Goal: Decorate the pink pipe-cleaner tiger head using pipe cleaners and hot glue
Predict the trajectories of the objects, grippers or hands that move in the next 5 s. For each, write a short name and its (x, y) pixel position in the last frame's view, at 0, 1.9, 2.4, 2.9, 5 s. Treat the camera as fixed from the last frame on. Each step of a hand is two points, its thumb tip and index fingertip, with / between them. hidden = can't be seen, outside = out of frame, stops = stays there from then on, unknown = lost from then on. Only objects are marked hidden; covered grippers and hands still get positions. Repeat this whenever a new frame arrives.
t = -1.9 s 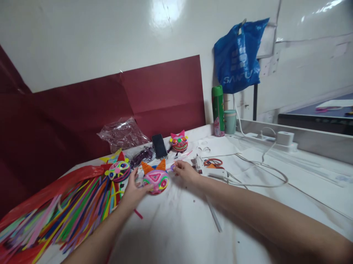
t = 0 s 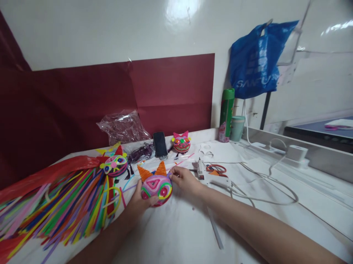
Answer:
pink pipe-cleaner tiger head with orange ears: (157, 188) (142, 176) stops
small purple pipe-cleaner coil: (170, 175) (153, 191) (158, 197) (155, 196) (155, 196)
white hot glue gun: (201, 170) (201, 170) (201, 173) (203, 169) (184, 200)
left hand: (159, 193)/(145, 178) (153, 191)/(151, 191) (160, 196)/(157, 199) stops
right hand: (169, 176)/(171, 179) (153, 195)/(154, 191) (210, 181)/(208, 176) (213, 179)/(208, 177) (190, 212)/(186, 215)

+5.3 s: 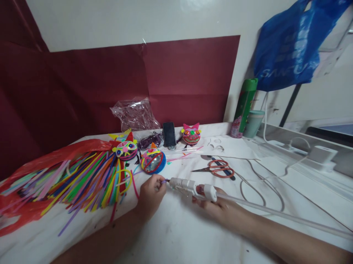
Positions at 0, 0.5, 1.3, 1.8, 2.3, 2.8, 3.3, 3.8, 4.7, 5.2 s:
white hot glue gun: (191, 188) (191, 189) (191, 189) (191, 189) (193, 188) (194, 185) (195, 184) (191, 190) (191, 190) (199, 178)
right hand: (199, 201)/(194, 201) (199, 200)/(194, 201) (199, 202)/(194, 204) (199, 201)/(193, 204) (199, 199)/(194, 202) (200, 198)/(194, 201) (200, 196)/(193, 200) (199, 203)/(194, 204) (200, 202)/(195, 204) (204, 188)/(202, 192)

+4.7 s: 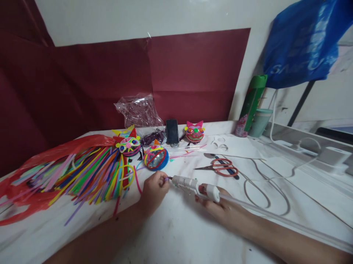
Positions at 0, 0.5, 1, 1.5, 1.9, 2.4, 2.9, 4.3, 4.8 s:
pink pipe-cleaner tiger head with orange ears: (156, 158) (156, 158) (156, 158) (156, 158) (156, 158) (156, 158) (160, 161) (170, 170) (170, 170)
small purple pipe-cleaner coil: (166, 179) (166, 176) (166, 171) (172, 176) (169, 176) (178, 170) (179, 159) stops
white hot glue gun: (194, 187) (202, 175) (209, 170) (207, 165) stops
left hand: (165, 182)/(167, 181) (168, 177)/(166, 178) (169, 174)/(166, 174) (174, 180)/(171, 180) (174, 181)/(170, 179) (157, 167)/(154, 158) (160, 170)/(156, 160) (172, 177)/(168, 161) (172, 176)/(168, 160)
right hand: (202, 199)/(198, 201) (207, 186)/(205, 189) (221, 179)/(215, 174) (174, 181)/(174, 179) (171, 176)/(172, 179) (177, 172)/(180, 174) (178, 159)/(180, 161) (180, 161)/(182, 163) (181, 161)/(181, 163)

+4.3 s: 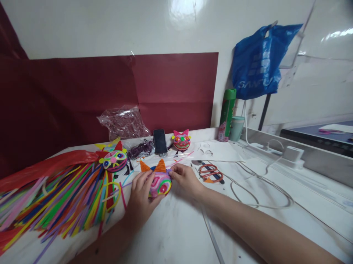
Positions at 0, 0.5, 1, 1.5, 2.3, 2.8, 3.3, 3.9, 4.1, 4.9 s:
left hand: (161, 191)/(156, 174) (161, 190)/(156, 173) (161, 190)/(148, 173) (160, 189)/(150, 178) (161, 189)/(151, 177) (161, 189)/(152, 177) (161, 188)/(151, 176) (152, 181)/(143, 173) (155, 184)/(150, 176) (157, 190)/(154, 178)
right hand: (169, 172)/(171, 175) (169, 173)/(170, 175) (169, 172)/(170, 175) (170, 172)/(171, 176) (170, 172)/(171, 176) (170, 172)/(172, 176) (170, 173)/(170, 175) (163, 185)/(164, 172) (163, 187)/(163, 175) (168, 172)/(170, 175)

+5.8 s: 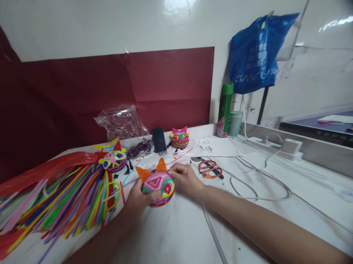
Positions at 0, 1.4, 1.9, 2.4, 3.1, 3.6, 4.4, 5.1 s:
pink pipe-cleaner tiger head with orange ears: (158, 187) (155, 183) (150, 178) (151, 179) (157, 185) (158, 186) (151, 178) (155, 179)
small purple pipe-cleaner coil: (169, 172) (164, 168) (157, 163) (159, 165) (169, 170) (170, 173) (162, 164) (164, 165)
left hand: (158, 191)/(153, 182) (152, 185)/(150, 177) unknown
right hand: (167, 172)/(171, 176) (176, 159)/(171, 166) (161, 186)/(162, 170) (162, 187)/(160, 174) (168, 172)/(168, 172) (168, 173)/(170, 175) (162, 184)/(161, 174) (171, 168)/(171, 165)

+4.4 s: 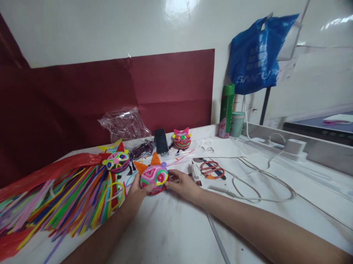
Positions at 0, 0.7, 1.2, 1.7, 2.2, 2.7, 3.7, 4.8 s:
left hand: (154, 183)/(149, 173) (137, 174)/(136, 166) (98, 163)/(99, 161) (62, 213)/(62, 220) (64, 237)/(63, 242) (66, 226)/(60, 239) (64, 234)/(64, 242) (61, 242)/(75, 230)
right hand: (165, 184)/(164, 174) (173, 168)/(173, 166) (177, 165)/(180, 174) (157, 205)/(161, 210) (154, 254)/(161, 258) (155, 252)/(160, 258) (153, 251)/(158, 259) (155, 249)/(157, 257)

